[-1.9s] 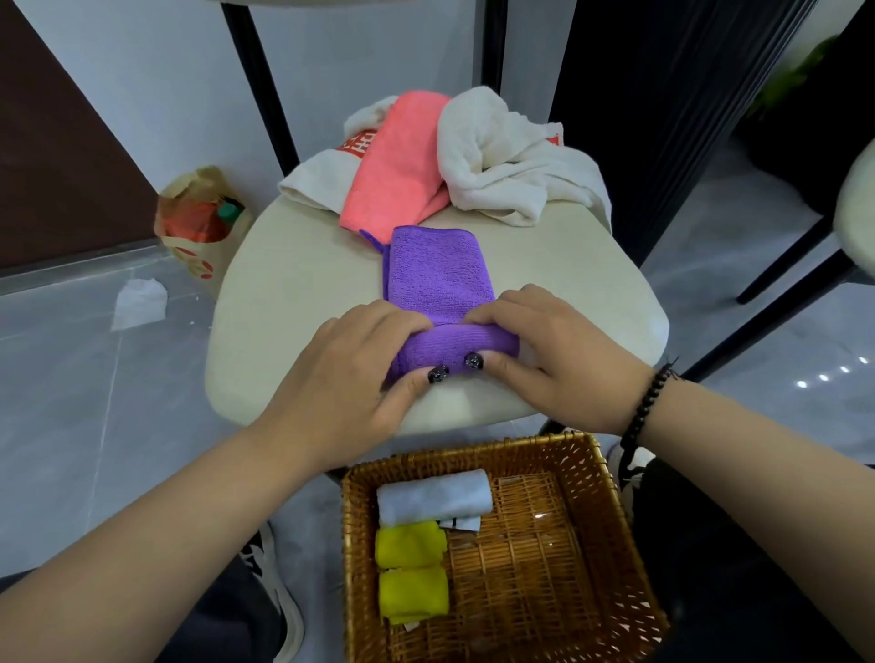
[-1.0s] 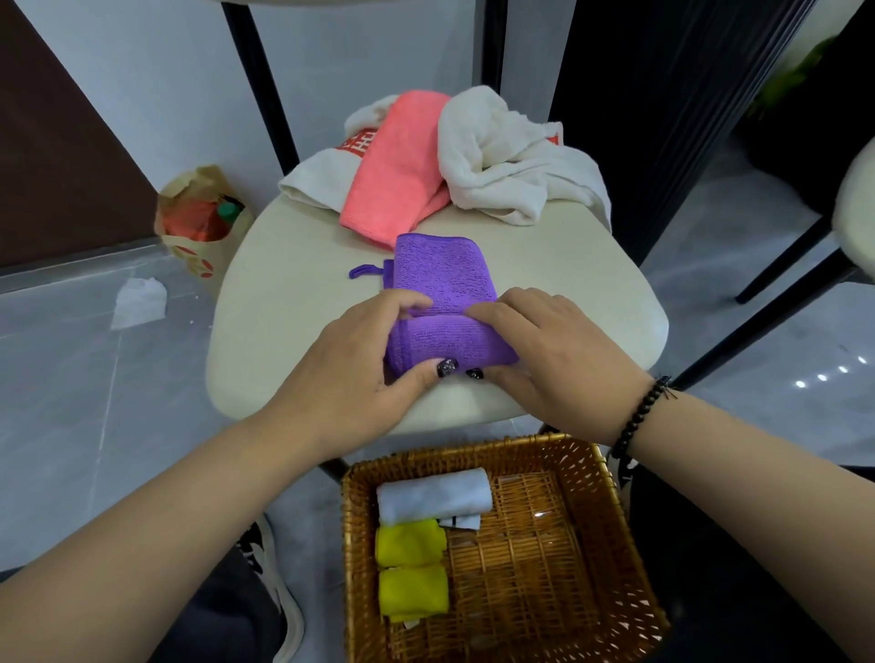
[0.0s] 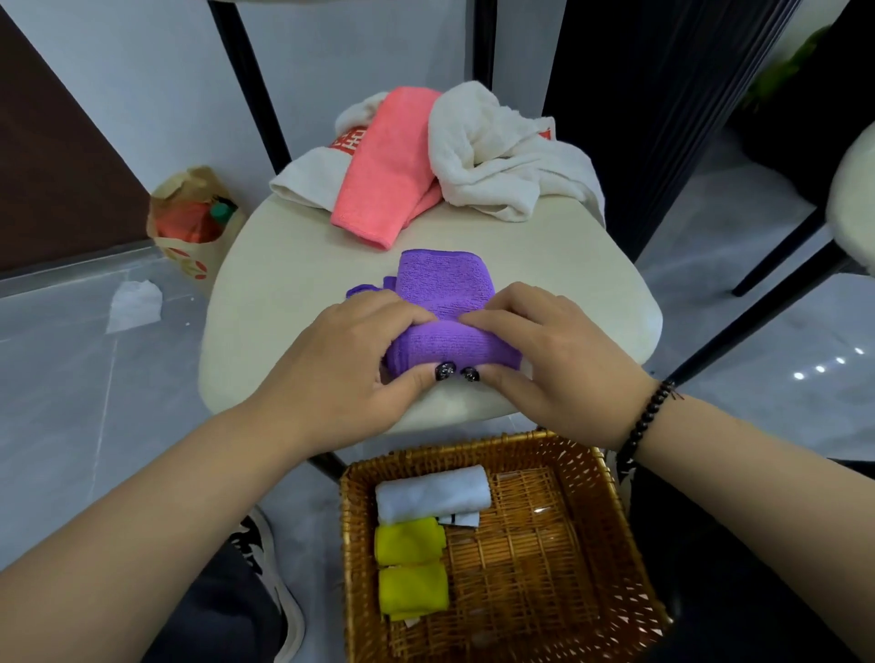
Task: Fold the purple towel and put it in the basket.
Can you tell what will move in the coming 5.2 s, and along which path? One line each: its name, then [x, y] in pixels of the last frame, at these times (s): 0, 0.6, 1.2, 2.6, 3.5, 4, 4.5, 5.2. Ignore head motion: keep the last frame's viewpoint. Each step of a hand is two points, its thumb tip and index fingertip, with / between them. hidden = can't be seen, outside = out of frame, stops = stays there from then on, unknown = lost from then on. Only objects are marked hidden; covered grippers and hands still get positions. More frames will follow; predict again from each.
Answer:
purple towel: [447, 320] [458, 330] [450, 329] [407, 305] [403, 551] [414, 574] [440, 623] [420, 640]
left hand: [441, 366]/[438, 322] [449, 372]/[441, 317] [450, 357]/[439, 332] [415, 323]/[422, 321] [434, 576]/[436, 534] [432, 594]/[426, 577] [425, 611]/[421, 621] [403, 654]/outside
right hand: [474, 365]/[460, 320] [478, 366]/[461, 315] [474, 366]/[467, 302] [421, 330]/[424, 319] [414, 488]/[386, 448] [433, 563]/[426, 544] [452, 612]/[445, 597] [427, 638]/[449, 614]

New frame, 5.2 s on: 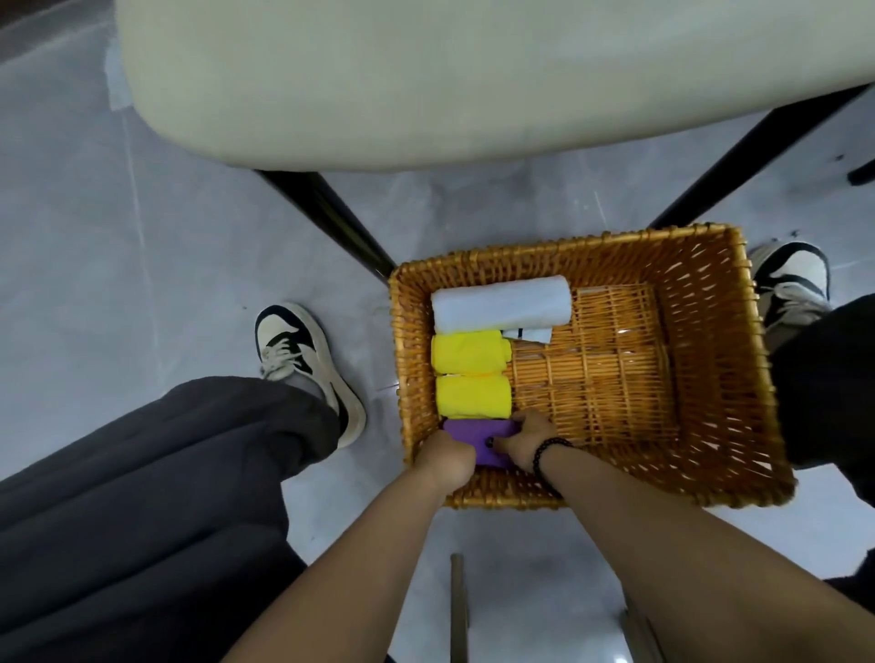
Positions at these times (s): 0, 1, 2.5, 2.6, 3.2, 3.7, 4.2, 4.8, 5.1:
purple towel: [479, 440] [478, 442] [533, 506] hidden hidden hidden hidden hidden hidden
left hand: [462, 451]/[467, 464] [461, 452]/[466, 434] outside outside outside outside outside unknown
right hand: [486, 439]/[509, 420] [524, 424]/[516, 404] outside outside outside outside unknown

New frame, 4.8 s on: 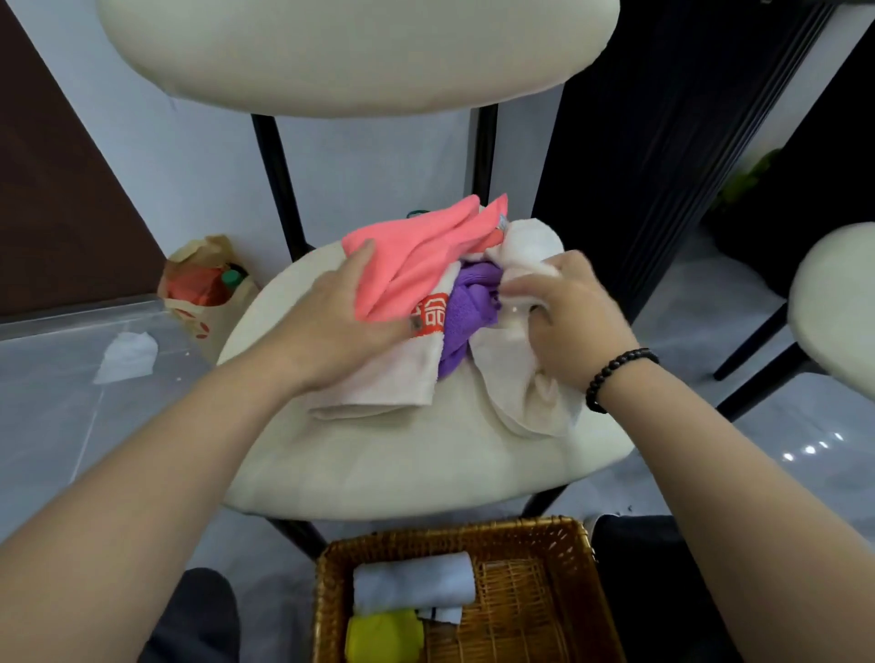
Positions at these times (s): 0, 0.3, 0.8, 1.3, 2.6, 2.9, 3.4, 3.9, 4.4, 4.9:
purple towel: [469, 309] [441, 331] [449, 226] [332, 221] [310, 346] [354, 398] [407, 374] [422, 354] [449, 377] [395, 403]
pink towel: [414, 256] [427, 250] [348, 252] [421, 277] stops
white towel with red characters: [522, 321] [551, 297] [508, 316] [503, 333] [411, 256] stops
white towel with red band: [396, 362] [398, 329] [373, 304] [268, 319] stops
left hand: [418, 316]/[370, 235] [400, 329]/[408, 260] [347, 326]/[344, 246] [322, 214]/[339, 208] [351, 292]/[340, 288] [405, 331]/[400, 325] [396, 382]/[385, 330] [417, 436]/[393, 378] [358, 351]/[381, 352] [380, 288]/[401, 316]
right hand: [536, 306]/[497, 289] [447, 329]/[448, 290] [507, 231]/[502, 231] [490, 288]/[480, 263] [420, 333]/[417, 269] [445, 335]/[432, 322] [550, 286]/[547, 302] [595, 298]/[584, 298] [620, 313]/[609, 313] [489, 411]/[480, 388]

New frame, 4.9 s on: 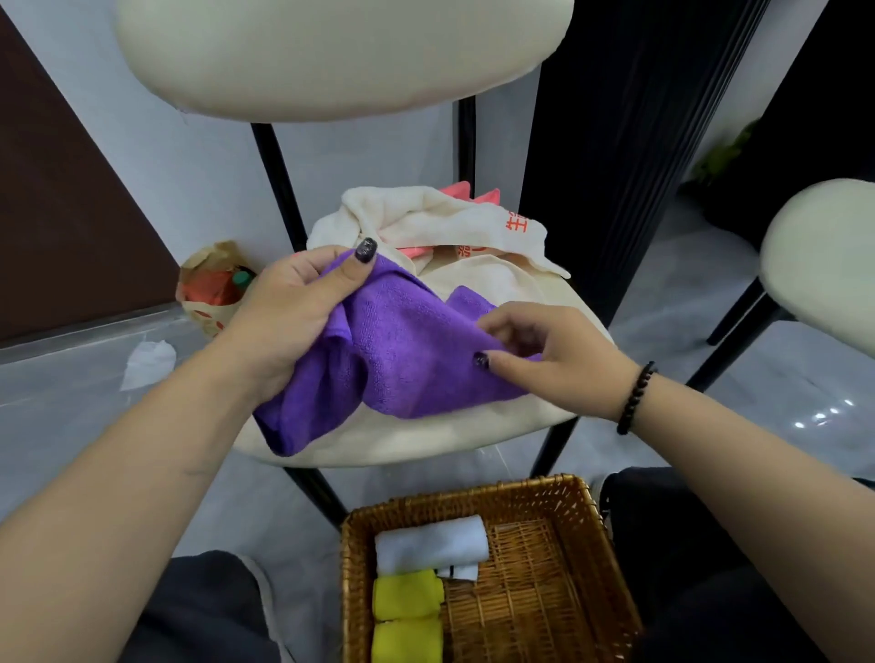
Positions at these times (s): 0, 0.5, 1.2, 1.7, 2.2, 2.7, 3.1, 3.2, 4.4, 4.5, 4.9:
purple towel: [396, 349] [418, 383] [418, 324] [461, 392] [442, 358] [418, 397] [426, 412] [425, 413] [496, 421] [494, 421] [516, 399]
left hand: [376, 251]/[396, 275] [353, 327]/[352, 314] [213, 238]/[239, 230] [246, 223]/[260, 239] [319, 238]/[333, 255] [389, 283]/[398, 273] [411, 302]/[423, 282] [414, 302]/[426, 279] [466, 364]/[454, 388] [462, 362]/[451, 390] [463, 404]/[457, 422]
right hand: [478, 356]/[469, 339] [503, 382]/[508, 369] [683, 293]/[640, 291] [632, 236]/[626, 256] [589, 220]/[558, 212] [467, 296]/[450, 309] [434, 300]/[441, 304] [437, 292]/[448, 297] [450, 287]/[456, 288] [446, 294]/[452, 298] [508, 247]/[512, 255]

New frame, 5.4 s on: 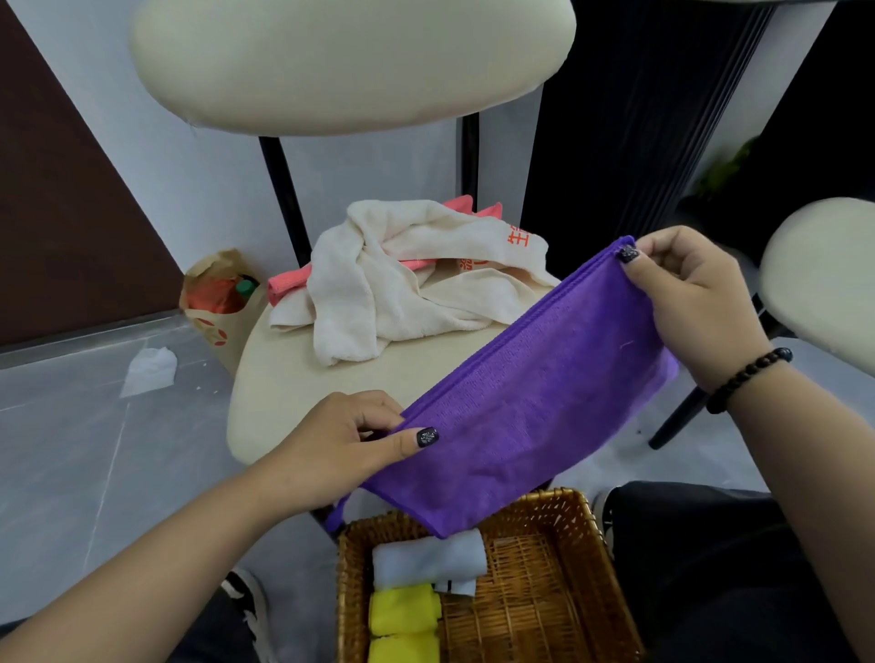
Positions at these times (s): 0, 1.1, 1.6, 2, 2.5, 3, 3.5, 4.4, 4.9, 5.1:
purple towel: [526, 396] [428, 388] [421, 395] [419, 389] [421, 390] [423, 382] [429, 388] [424, 399] [426, 348] [425, 338]
left hand: [429, 437]/[427, 448] [279, 334]/[264, 319] [395, 387]/[386, 335] [394, 387]/[387, 331] [343, 404]/[327, 355] [396, 464]/[387, 395] [366, 376]/[363, 358] [389, 348]/[366, 326] [319, 304]/[307, 301] [309, 290]/[303, 289]
right hand: [622, 250]/[625, 258] [535, 276]/[531, 275] [486, 307]/[471, 278] [486, 304]/[462, 273] [528, 342]/[557, 304] [468, 413]/[475, 368] [515, 343]/[537, 346] [480, 293]/[475, 289] [507, 253]/[497, 251] [508, 255]/[501, 252]

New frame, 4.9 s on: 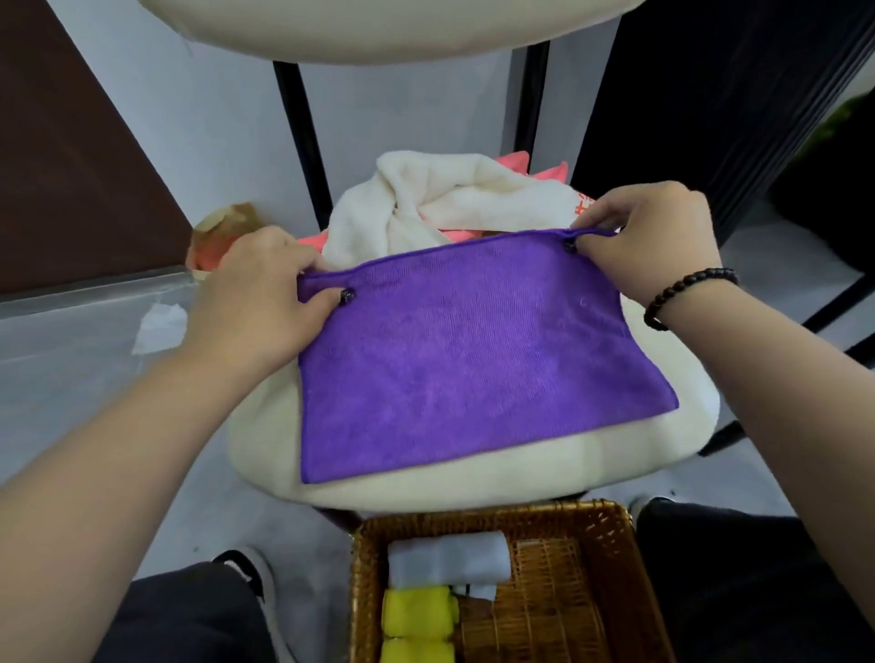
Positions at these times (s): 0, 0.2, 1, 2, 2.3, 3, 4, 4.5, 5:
purple towel: [472, 349] [474, 338] [486, 396] [471, 402] [467, 402] [484, 415] [475, 322] [487, 317] [492, 320]
left hand: [343, 285]/[327, 280] [331, 268]/[323, 266] [343, 446]/[333, 436] [406, 386]/[416, 344] [409, 434]/[388, 343] [356, 418]/[342, 408] [454, 473]/[477, 406] [470, 432]/[469, 424] [465, 444]/[470, 427]
right hand: [587, 232]/[573, 229] [587, 236]/[582, 231] [647, 406]/[644, 395] [485, 362]/[459, 329] [478, 399]/[486, 318] [597, 362]/[622, 360] [487, 288]/[465, 264] [514, 474]/[508, 434] [534, 463]/[532, 445]

